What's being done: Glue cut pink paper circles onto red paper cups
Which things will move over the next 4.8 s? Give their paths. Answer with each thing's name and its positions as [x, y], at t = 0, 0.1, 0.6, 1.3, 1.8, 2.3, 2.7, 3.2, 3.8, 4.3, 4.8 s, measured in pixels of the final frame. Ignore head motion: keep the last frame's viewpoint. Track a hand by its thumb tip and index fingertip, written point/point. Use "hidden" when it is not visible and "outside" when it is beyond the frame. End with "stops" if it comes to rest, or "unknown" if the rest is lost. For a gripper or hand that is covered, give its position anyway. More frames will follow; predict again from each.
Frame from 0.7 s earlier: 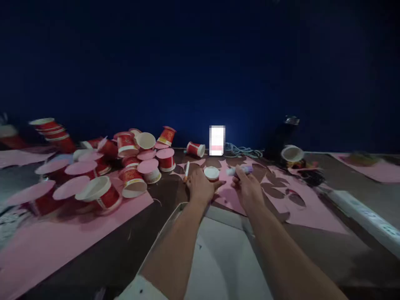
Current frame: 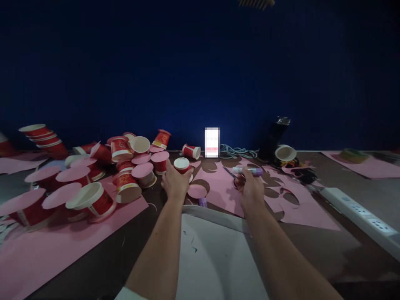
red paper cup: [182, 169] [184, 169] [192, 169] stops
purple glue stick: [247, 171] [246, 170] [259, 171] [250, 169] [239, 169] [240, 169] [235, 170] [232, 172] [227, 171] [246, 170] [250, 156]
purple glue stick cap: [202, 202] [202, 202] [202, 202] [212, 195] [211, 170] [211, 171] [214, 176] [213, 177] [214, 178] [232, 167] [241, 153]
pink paper circle: [197, 192] [197, 192] [197, 192] [197, 192] [197, 192] [197, 192] [197, 192] [197, 192] [197, 192] [197, 192] [204, 187]
left hand: [191, 168]/[168, 158] [192, 169]/[170, 157] [197, 165]/[191, 160] [215, 200]/[211, 191] [215, 171]/[209, 166] [215, 176]/[216, 165] [214, 181]/[219, 172] [215, 182]/[218, 172] [218, 181]/[220, 174] [199, 173]/[201, 173] [197, 192]/[198, 192]
right hand: [243, 165]/[246, 169] [242, 166]/[245, 168] [257, 163]/[258, 168] [246, 163]/[247, 167] [235, 166]/[237, 165] [236, 166]/[238, 165] [231, 168]/[233, 169] [224, 171]/[228, 168] [222, 171]/[222, 169] [245, 165]/[243, 169] [235, 169]/[234, 169]

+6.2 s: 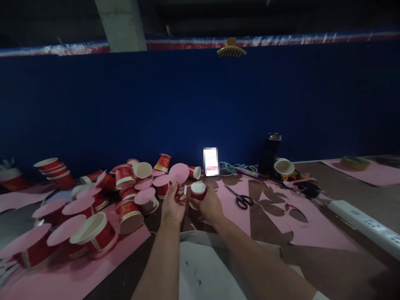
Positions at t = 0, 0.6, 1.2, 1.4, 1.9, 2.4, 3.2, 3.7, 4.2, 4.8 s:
pink paper circle: [179, 173] [188, 185] [190, 185] [192, 187] [193, 189] [192, 189] [207, 190] [207, 194] stops
left hand: [177, 182]/[176, 184] [190, 189]/[186, 192] [192, 191]/[188, 192] [193, 191]/[189, 193] [194, 192]/[192, 194] [191, 193]/[190, 193] [204, 192]/[198, 198] [203, 194]/[197, 200] [205, 192]/[201, 200] [209, 197]/[202, 199]

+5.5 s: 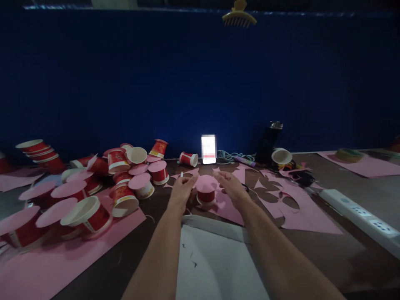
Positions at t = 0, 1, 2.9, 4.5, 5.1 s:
left hand: [198, 174]/[194, 180] [204, 179]/[206, 176] [199, 177]/[201, 173] [201, 176]/[198, 172] [209, 185]/[203, 174]
right hand: [214, 174]/[214, 174] [211, 176]/[207, 175] [214, 173]/[213, 174] [214, 173]/[214, 174] [208, 184]/[209, 177]

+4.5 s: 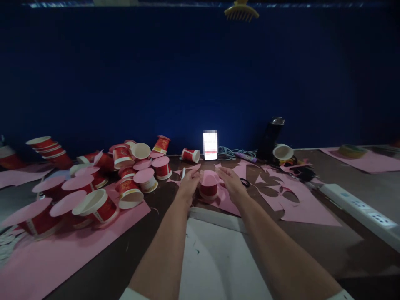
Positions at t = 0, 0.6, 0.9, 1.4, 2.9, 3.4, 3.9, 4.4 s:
left hand: [203, 170]/[200, 167] [210, 179]/[204, 169] [210, 180]/[204, 170] [210, 178]/[205, 169] [214, 181]/[208, 171] [213, 181]/[208, 172] [214, 181]/[209, 173] [212, 180]/[204, 168]
right hand: [216, 168]/[216, 169] [209, 178]/[210, 171] [210, 180]/[210, 173] [214, 172]/[212, 173] [212, 173]/[212, 175] stops

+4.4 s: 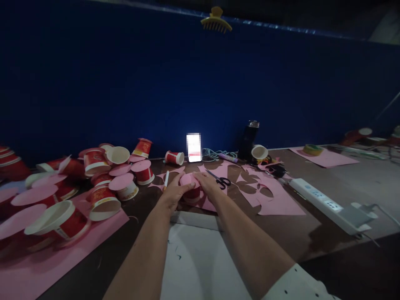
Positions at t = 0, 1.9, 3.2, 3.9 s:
red paper cup: [192, 191] [191, 189] [188, 185] [183, 177]
pink paper circle: [190, 181] [191, 179] [187, 177] [180, 165]
left hand: [195, 182]/[187, 170] [196, 182]/[190, 169] [194, 190]/[188, 176] [180, 170]/[184, 177]
right hand: [194, 172]/[193, 177] [199, 170]/[195, 176] [202, 169]/[197, 176] [200, 167]/[194, 174]

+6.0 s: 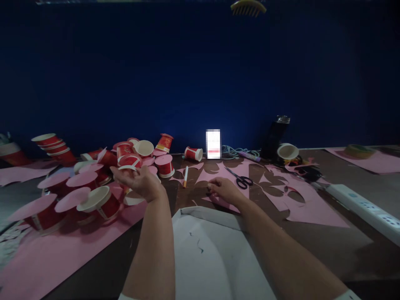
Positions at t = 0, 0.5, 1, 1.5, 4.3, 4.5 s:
red paper cup: [129, 164] [105, 180] [114, 179] [108, 181] stops
left hand: [144, 169]/[111, 164] [145, 169]/[118, 164] [156, 167]/[131, 165] [208, 174]/[210, 161] [218, 192]/[218, 194] [218, 192]/[218, 194]
right hand: [208, 185]/[207, 185] [209, 186]/[207, 186] [209, 185]/[207, 187] [212, 185]/[208, 184] [286, 158]/[287, 157] [290, 158]/[292, 155]

